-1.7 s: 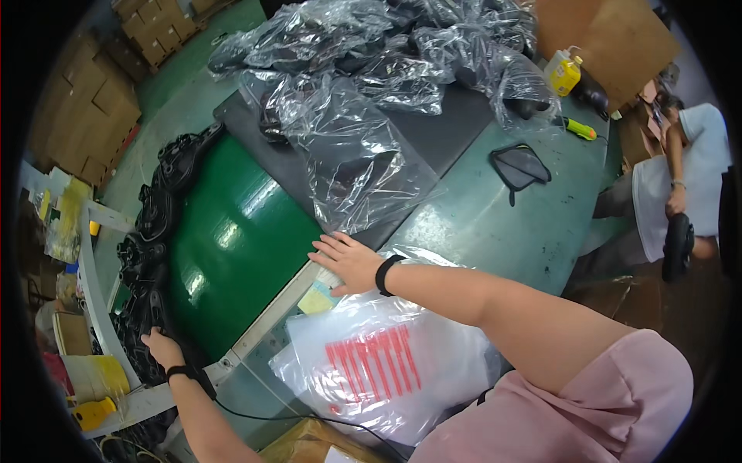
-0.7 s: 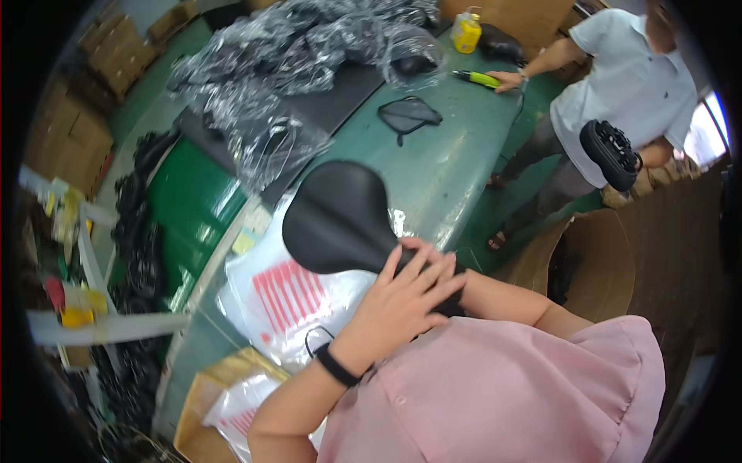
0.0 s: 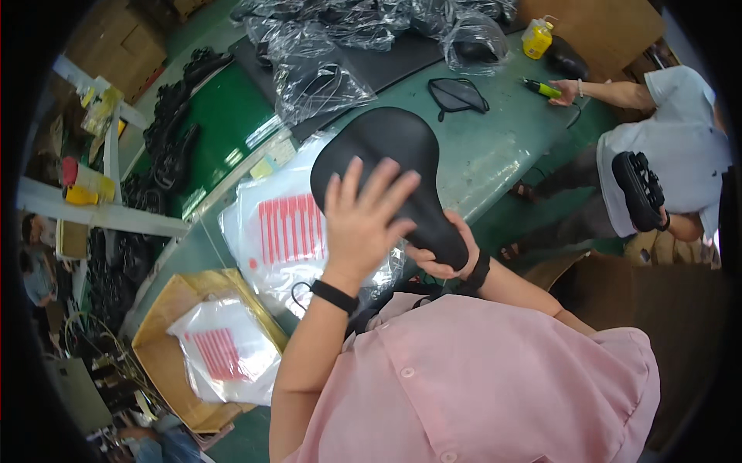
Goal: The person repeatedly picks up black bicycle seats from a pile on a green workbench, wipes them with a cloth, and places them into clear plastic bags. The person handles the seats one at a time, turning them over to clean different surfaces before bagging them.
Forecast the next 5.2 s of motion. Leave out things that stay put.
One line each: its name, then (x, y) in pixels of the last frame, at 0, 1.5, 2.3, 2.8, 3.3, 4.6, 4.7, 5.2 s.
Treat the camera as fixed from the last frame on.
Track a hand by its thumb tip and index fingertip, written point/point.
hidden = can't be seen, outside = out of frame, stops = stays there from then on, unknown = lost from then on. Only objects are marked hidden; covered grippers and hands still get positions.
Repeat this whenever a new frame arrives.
black bicycle seat: (388, 174) (371, 183) (309, 238) (319, 188) outside hidden hidden hidden
black bicycle seat: (174, 156) (174, 156) (174, 156) (174, 156) (174, 156) (243, 111) (255, 113) (310, 288)
clear plastic bag with red print: (299, 229) (319, 225) (298, 218) (305, 193) outside hidden hidden hidden
left hand: (396, 216)/(400, 175) (326, 227)/(327, 231) (256, 235)/(266, 234) (379, 280)/(387, 271) (278, 208)/(262, 196) (281, 201)/(258, 179) (302, 203)/(283, 175) (257, 218)/(286, 213)
right hand: (452, 201)/(411, 227) (414, 226)/(414, 189) (359, 248)/(345, 225) (340, 222)/(341, 208) (377, 5)/(364, 12) (306, 124)/(295, 159) (320, 130)/(305, 163) (391, 307)/(379, 264)

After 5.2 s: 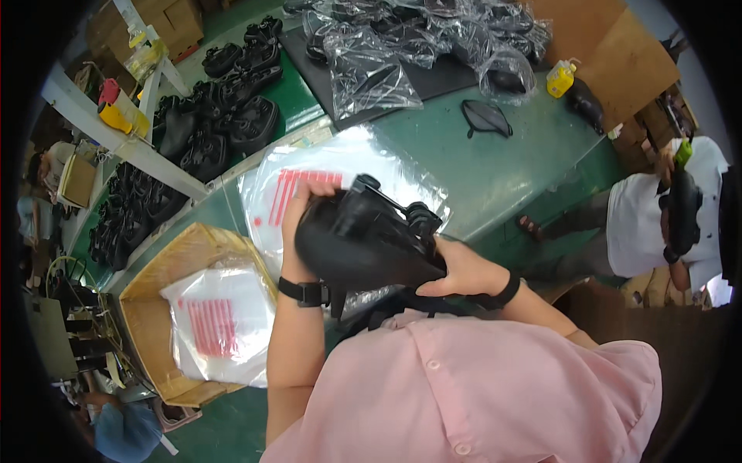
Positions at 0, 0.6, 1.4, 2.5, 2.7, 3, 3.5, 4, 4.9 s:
black bicycle seat: (365, 241) (336, 313) (353, 262) (243, 287) (218, 327) (182, 325) (242, 279) (446, 175) (373, 196)
cardboard box of plastic bags: (199, 313) (199, 313) (199, 313) (192, 334) (185, 348) (171, 352) (145, 341) stops
stack of clear plastic bags with red print: (330, 191) (330, 191) (330, 191) (330, 191) (330, 191) (330, 191) (330, 191) (334, 214) (313, 230)
left hand: (302, 182)/(331, 184) (316, 328)/(289, 271) (257, 375)/(251, 384) (197, 386)/(194, 385) (180, 391)/(177, 387) (161, 389)/(158, 384) (113, 388)/(118, 383) (274, 225)/(241, 225) (277, 266)/(268, 260)
right hand: (421, 287)/(413, 247) (406, 307)/(392, 274) (402, 281)/(401, 268) (287, 314)/(286, 284) (263, 347)/(259, 314) (209, 358)/(214, 336) (284, 311)/(296, 290) (452, 205)/(453, 197) (398, 230)/(396, 218)

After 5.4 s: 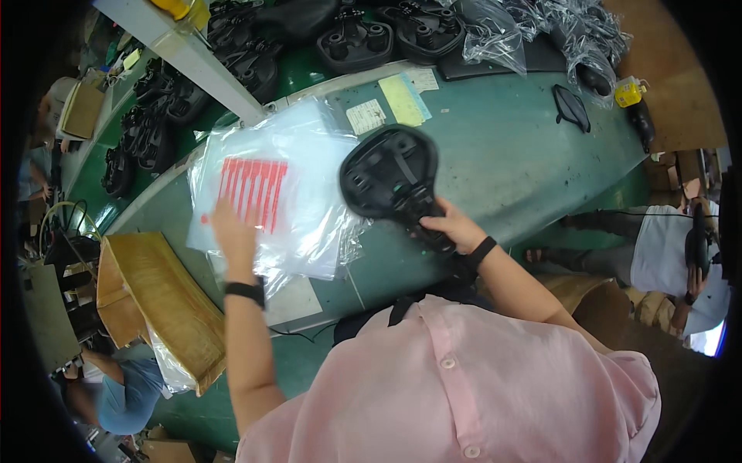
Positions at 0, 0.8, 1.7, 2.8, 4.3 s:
black bicycle seat: (392, 182) (428, 164) (341, 147) (347, 154) hidden
black bicycle seat: (427, 29) (427, 29) (427, 29) (427, 29) (383, 179)
stack of clear plastic bags with red print: (276, 197) (292, 196) stops
clear plastic bag with red print: hidden (291, 199) (299, 210) (363, 164) hidden
left hand: (254, 208)/(226, 194) (329, 194)/(327, 210) (250, 229)/(252, 226) (453, 296)/(472, 278) (318, 202)/(314, 176)
right hand: (422, 220)/(417, 203) (444, 199)/(432, 208) (363, 191)/(361, 168) (371, 204)/(383, 174) (463, 129)/(448, 132)

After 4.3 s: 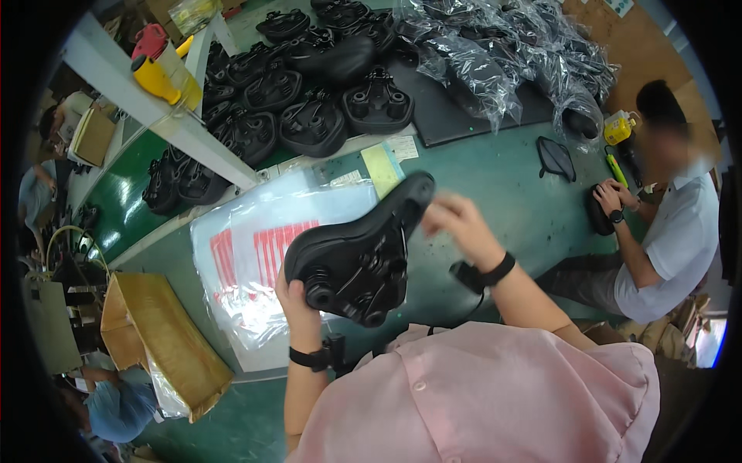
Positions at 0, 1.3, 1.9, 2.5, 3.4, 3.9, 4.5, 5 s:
black bicycle seat: (357, 257) (415, 197) (359, 211) (379, 210) (339, 208) (319, 248) (449, 70) (473, 79)
clear plastic bag with red print: (290, 249) (297, 261) (295, 268) (303, 267) (302, 275) (300, 251) (451, 85) (474, 81)
left hand: (299, 277)/(299, 250) (348, 266)/(345, 274) (372, 280)/(360, 272) (327, 268)/(330, 273) (259, 290)/(266, 283) (297, 310)/(303, 299) (370, 289)/(372, 269) (366, 303)/(367, 299)
right hand: (429, 212)/(418, 211) (434, 257)/(430, 229) (387, 267)/(391, 236) (413, 271)/(416, 242) (384, 267)/(380, 226) (373, 282)/(361, 257) (474, 93)/(472, 77) (379, 96)/(395, 95)

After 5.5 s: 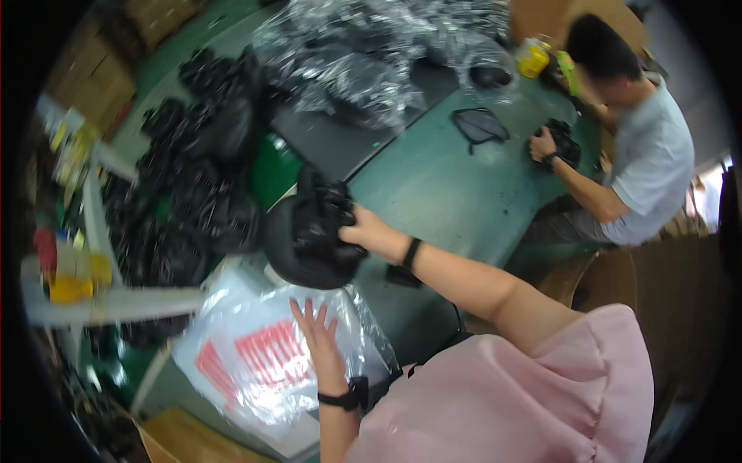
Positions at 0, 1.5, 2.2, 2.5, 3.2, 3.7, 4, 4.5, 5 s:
black bicycle seat: (311, 235) (348, 307) (373, 267) (302, 309) (283, 319) (283, 360) (281, 310) (349, 19) hidden
black bicycle seat: (223, 220) (223, 220) (223, 220) (223, 220) (223, 220) (223, 220) (223, 220) (223, 220) (239, 238)
clear plastic bag with red print: (288, 351) (288, 351) (293, 347) (287, 353) (300, 355) (282, 358) (290, 295) (363, 21) hidden
left hand: (315, 321)/(297, 302) (275, 350)/(260, 338) (334, 339)/(327, 346) (335, 345)/(330, 353) (276, 368)/(278, 361) (316, 392)/(317, 382) (361, 384)/(359, 374) (338, 367)/(339, 358) (301, 336)/(296, 324)
right hand: (340, 235)/(330, 211) (416, 308)/(390, 330) (401, 296)/(392, 289) (337, 349)/(326, 339) (345, 339)/(333, 303) (333, 357)/(326, 335) (330, 335)/(333, 305) (345, 43)/(342, 51) (271, 224)/(272, 217)

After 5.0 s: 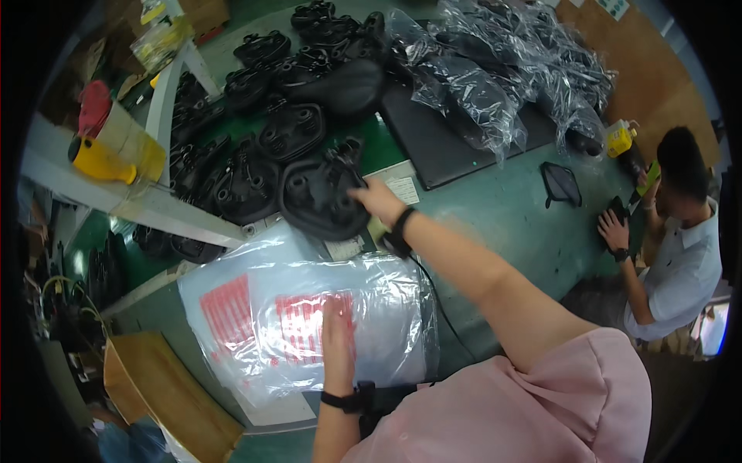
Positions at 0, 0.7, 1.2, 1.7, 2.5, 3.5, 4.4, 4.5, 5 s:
black bicycle seat: (322, 194) (320, 356) (375, 288) (441, 303) (454, 346) (449, 332) (460, 281) stops
left hand: (340, 316)/(334, 301) (281, 375)/(273, 348) (478, 423)/(503, 383) (329, 301)/(322, 287) (422, 331)/(412, 285) (355, 287)/(344, 260) (380, 334)/(374, 314) (398, 340)/(392, 320) (386, 330)/(381, 333)
right hand: (350, 195)/(351, 188) (406, 342)/(353, 302) (454, 303)/(389, 349) (495, 316)/(440, 351) (503, 343)/(450, 383) (478, 344)/(448, 380) (463, 321)/(468, 297) (465, 320)/(466, 304) (476, 313)/(469, 308)

